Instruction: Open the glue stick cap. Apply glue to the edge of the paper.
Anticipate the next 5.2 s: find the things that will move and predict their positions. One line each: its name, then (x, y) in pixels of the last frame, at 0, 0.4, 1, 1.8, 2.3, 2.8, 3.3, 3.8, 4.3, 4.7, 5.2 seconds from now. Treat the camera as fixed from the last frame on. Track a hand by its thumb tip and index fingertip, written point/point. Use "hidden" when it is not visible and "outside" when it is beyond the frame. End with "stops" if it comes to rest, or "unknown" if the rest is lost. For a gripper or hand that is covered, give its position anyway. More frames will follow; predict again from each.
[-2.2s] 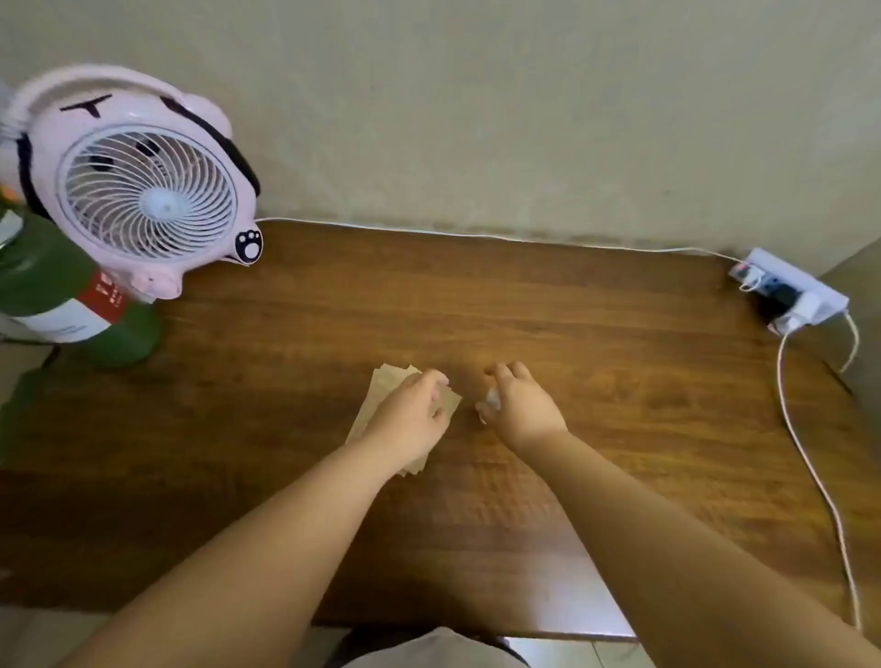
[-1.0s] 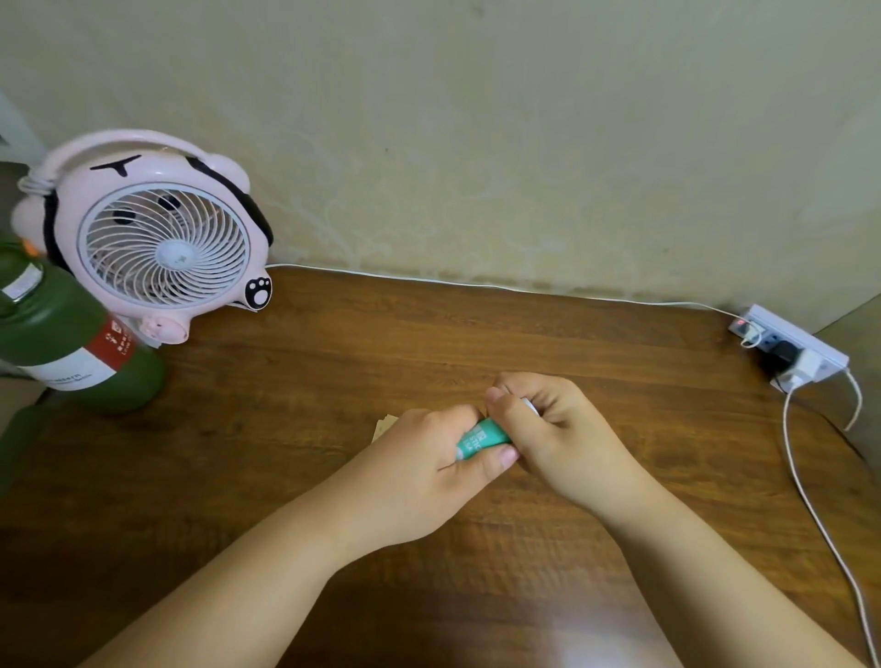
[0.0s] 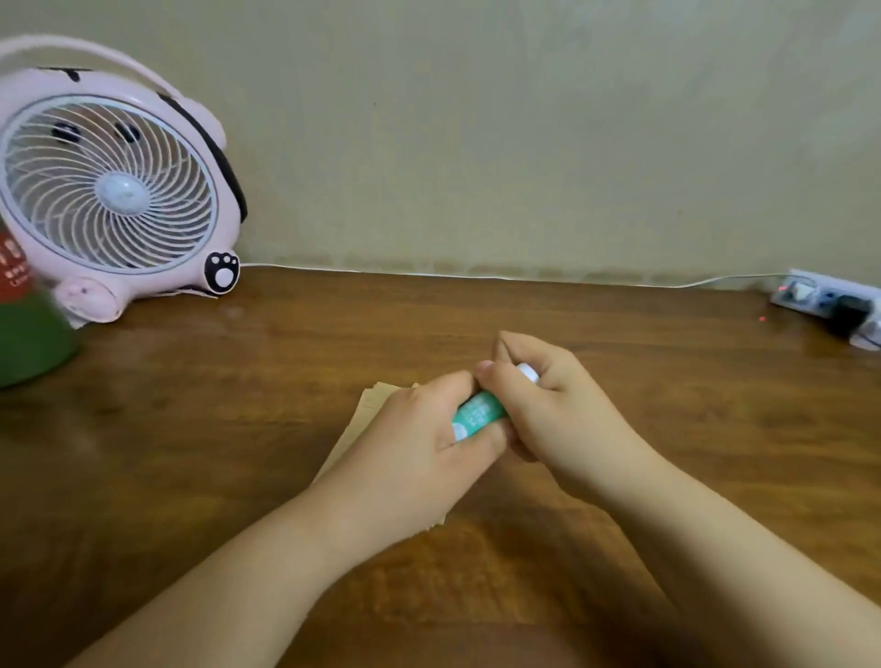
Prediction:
green and white glue stick: (480, 410) (488, 455) (504, 463) (477, 454) (483, 464) (477, 449) (486, 462) (489, 464) (484, 459) (461, 449) (434, 400)
white glue stick cap: (524, 376) (537, 388) (560, 410) (513, 417) (529, 429) (526, 409) (518, 423) (525, 426) (528, 428) (581, 402) (547, 418)
left hand: (519, 416)/(501, 431) (523, 455)/(491, 486) (540, 431)/(526, 489) (487, 454)/(472, 446) (503, 479)/(494, 491) (510, 481)/(503, 488) (502, 456)/(497, 419) (495, 443)/(492, 433) (496, 454)/(485, 479) (509, 467)/(470, 471) (448, 384)/(456, 367)
right hand: (476, 358)/(517, 390) (489, 405)/(521, 449) (509, 392)/(530, 436) (457, 388)/(486, 436) (483, 405)/(521, 444) (474, 389)/(493, 425) (485, 388)/(504, 436) (488, 401)/(513, 438) (482, 405)/(513, 443) (540, 354)/(523, 401) (532, 425)/(534, 395)

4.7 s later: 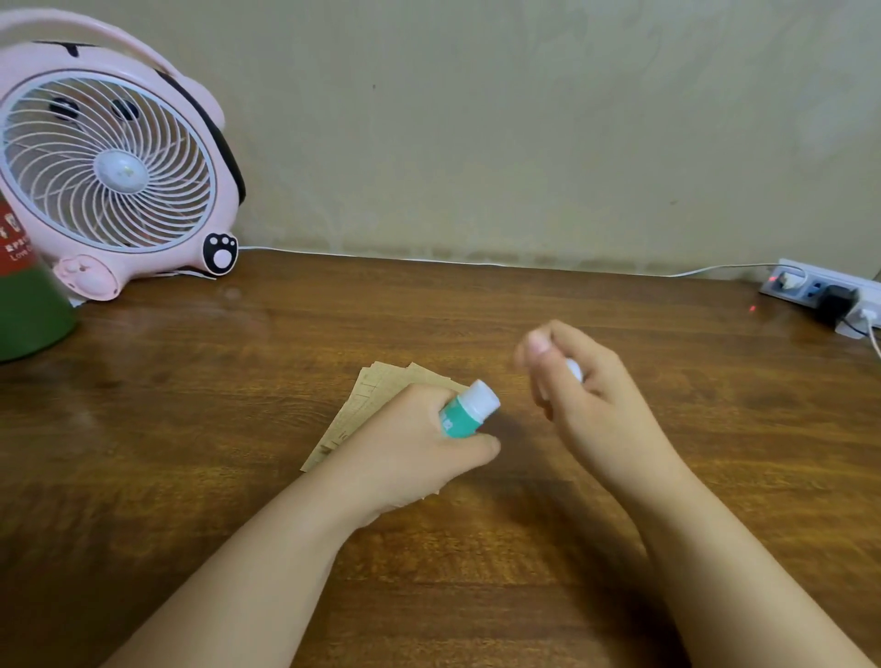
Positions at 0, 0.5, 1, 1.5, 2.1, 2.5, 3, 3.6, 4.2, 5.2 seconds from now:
green and white glue stick: (456, 420) (431, 373) (435, 346) (445, 346) (447, 349) (449, 349) (448, 348) (458, 349) (551, 335) (544, 336)
white glue stick cap: (571, 370) (538, 396) stops
stack of brown paper sheets: (377, 408) (377, 408) (377, 408) (377, 408) (377, 408) (377, 408) (377, 408) (377, 408) (401, 403) (410, 380)
printed brown paper sheet: hidden hidden hidden hidden hidden hidden hidden hidden (418, 402) (421, 381)
left hand: (502, 438)/(464, 440) (444, 358)/(452, 342) (427, 341)/(442, 328) (442, 346)/(457, 329) (446, 344)/(460, 338) (450, 337)/(465, 333) (452, 343)/(470, 339) (469, 347)/(473, 332) (432, 437)/(429, 413) (416, 427)/(423, 391)
right hand: (533, 326)/(516, 373) (525, 402)/(527, 374) (437, 402)/(453, 384) (499, 346)/(463, 389) (469, 388)/(475, 404) (511, 345)/(460, 422) (506, 345)/(459, 433) (468, 381)/(454, 429) (543, 345)/(547, 346) (538, 346)/(540, 337)

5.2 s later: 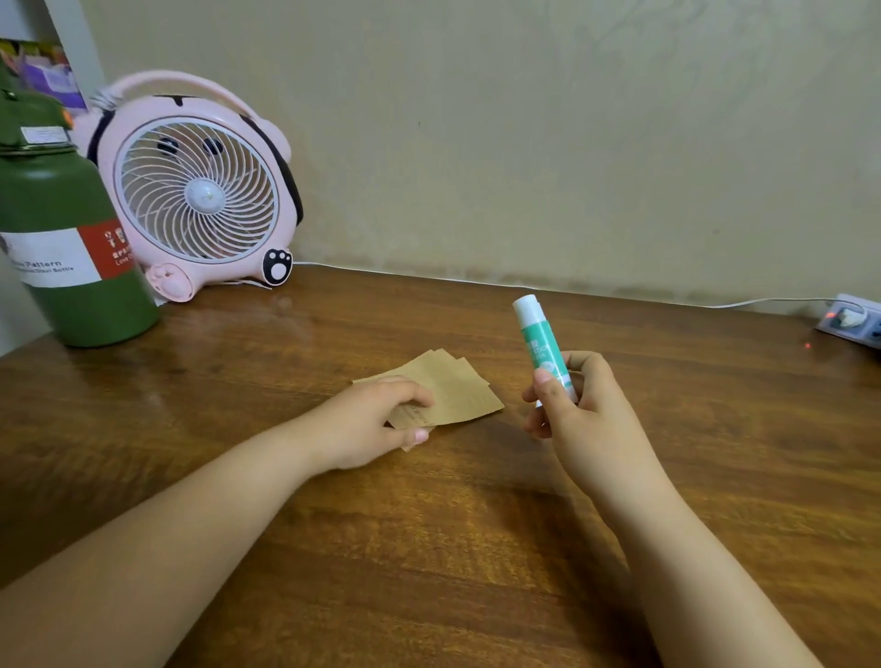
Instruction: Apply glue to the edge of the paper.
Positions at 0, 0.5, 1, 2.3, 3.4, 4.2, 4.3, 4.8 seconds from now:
green and white glue stick: (545, 353) (538, 358) (559, 368) (479, 411) (500, 403) (502, 408) (509, 407) (523, 410)
stack of brown paper sheets: (427, 388) (401, 362) stops
printed brown paper sheet: (435, 390) (395, 330) (421, 494) (419, 511) (421, 517) (421, 516) (426, 519) (428, 525)
left hand: (427, 432)/(438, 400) (378, 319)/(385, 320) (437, 539)/(432, 518) (464, 509)/(475, 457) (458, 516)/(475, 466) (468, 509)/(479, 461) (468, 503)/(479, 456) (474, 474)/(477, 430)
right hand: (538, 362)/(542, 353) (529, 370)/(534, 346) (554, 350)/(545, 370) (462, 406)/(482, 420) (485, 390)/(504, 405) (474, 419)/(493, 411) (480, 413)/(499, 408) (504, 396)/(504, 411)

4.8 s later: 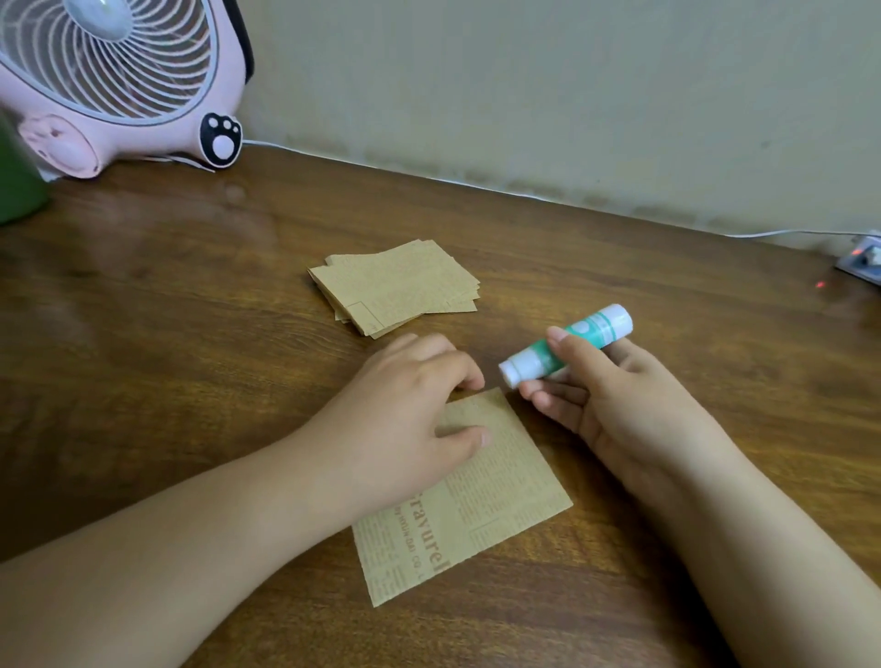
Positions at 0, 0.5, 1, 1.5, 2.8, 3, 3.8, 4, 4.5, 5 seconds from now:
green and white glue stick: (566, 346) (549, 346) (561, 336) (538, 336) (547, 335) (545, 334) (538, 338) (536, 352) (578, 371) (550, 390)
left hand: (505, 424)/(504, 368) (533, 379)/(519, 321) (514, 347)/(511, 310) (495, 340)/(498, 276) (475, 342)/(487, 257) (459, 311)/(480, 264) (471, 285)/(498, 298) (501, 367)/(507, 297) (524, 500)/(518, 416) (504, 497)/(503, 393)
right hand: (544, 328)/(539, 346) (558, 309)/(524, 338) (578, 292)/(522, 322) (580, 317)/(528, 317) (570, 344)/(555, 325) (566, 353)/(552, 323) (587, 320)/(528, 324) (584, 351)/(544, 348) (562, 378)/(570, 365) (516, 414)/(552, 403)

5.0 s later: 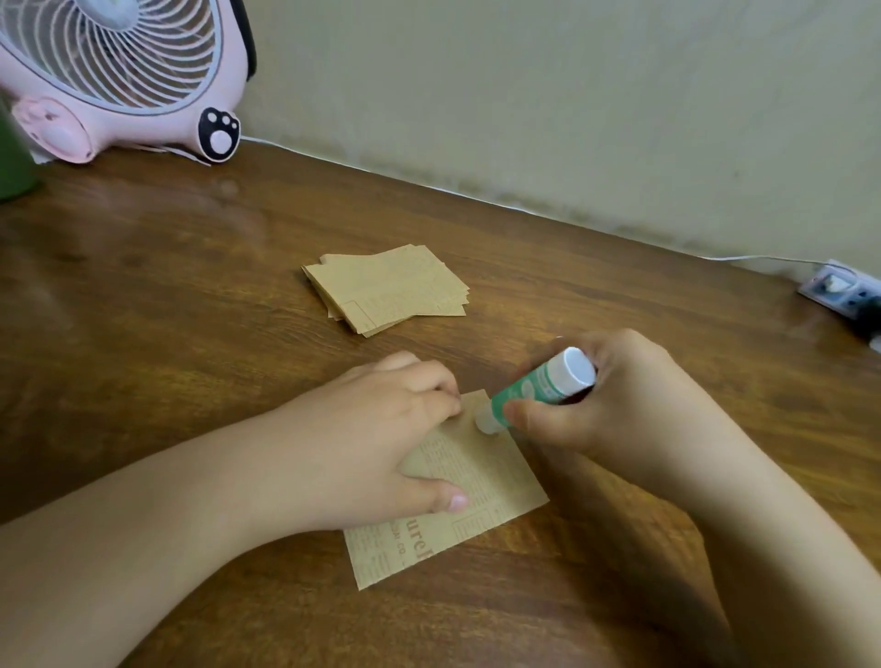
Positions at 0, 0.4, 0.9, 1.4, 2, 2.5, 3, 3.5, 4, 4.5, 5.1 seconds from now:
green and white glue stick: (534, 391) (512, 366) (540, 403) (535, 370) (521, 388) (554, 416) (561, 416) (536, 384) (526, 367) (521, 377) (553, 449)
printed brown paper sheet: (436, 485) (436, 485) (431, 484) (433, 482) (429, 484) (430, 487) (428, 488) (441, 516) (457, 502) stops
left hand: (487, 491)/(489, 393) (482, 487)/(482, 388) (477, 493)/(475, 398) (473, 490)/(468, 392) (473, 492)/(467, 395) (491, 489)/(451, 405) (498, 483)/(436, 414) (529, 491)/(465, 417) (506, 533)/(483, 412) (500, 529)/(484, 405) (500, 533)/(477, 411)
right hand: (501, 413)/(535, 404) (475, 376)/(517, 376) (504, 423)/(545, 414) (501, 381)/(531, 376) (486, 399)/(519, 394) (523, 435)/(551, 431) (526, 427)/(559, 440) (498, 388)/(538, 393) (489, 369)/(526, 373) (483, 381)/(518, 382) (517, 469)/(547, 465)

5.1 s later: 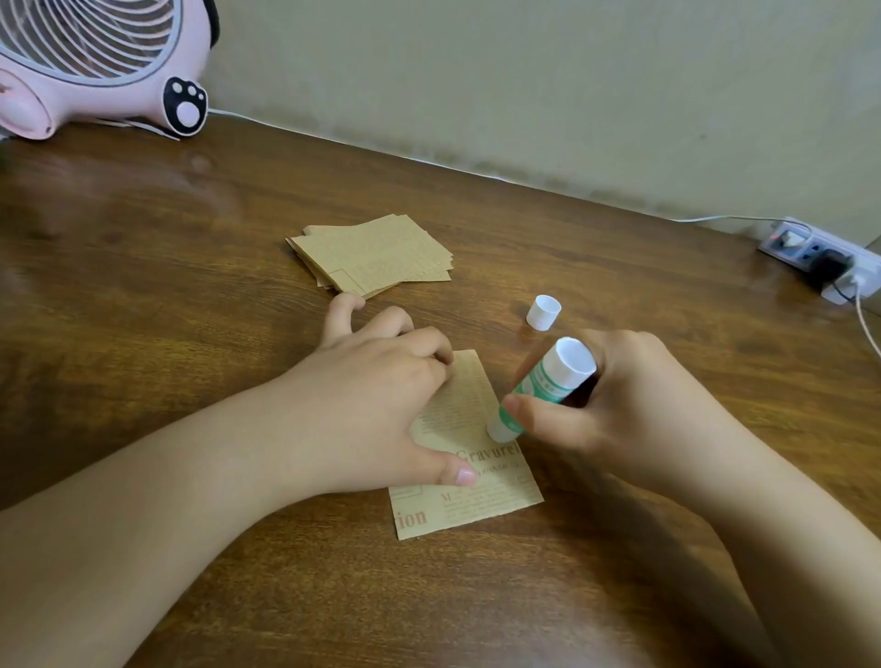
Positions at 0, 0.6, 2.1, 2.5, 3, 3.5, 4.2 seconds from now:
green and white glue stick: (541, 390) (582, 436) (530, 349) (537, 390) (556, 426) (550, 373) (556, 353)
printed brown paper sheet: (456, 442) (449, 438) (447, 422) (447, 422) (441, 422) (422, 433) (462, 452)
left hand: (496, 467)/(468, 367) (502, 458)/(455, 370) (500, 423)/(496, 383) (507, 434)/(490, 386) (502, 410)/(479, 381) (486, 441)/(463, 373) (538, 421)/(456, 372)
right hand: (509, 408)/(536, 406) (549, 459)/(559, 453) (492, 353)/(534, 357) (504, 400)/(542, 405) (521, 448)/(551, 438) (520, 388)/(546, 394) (521, 358)/(562, 367)

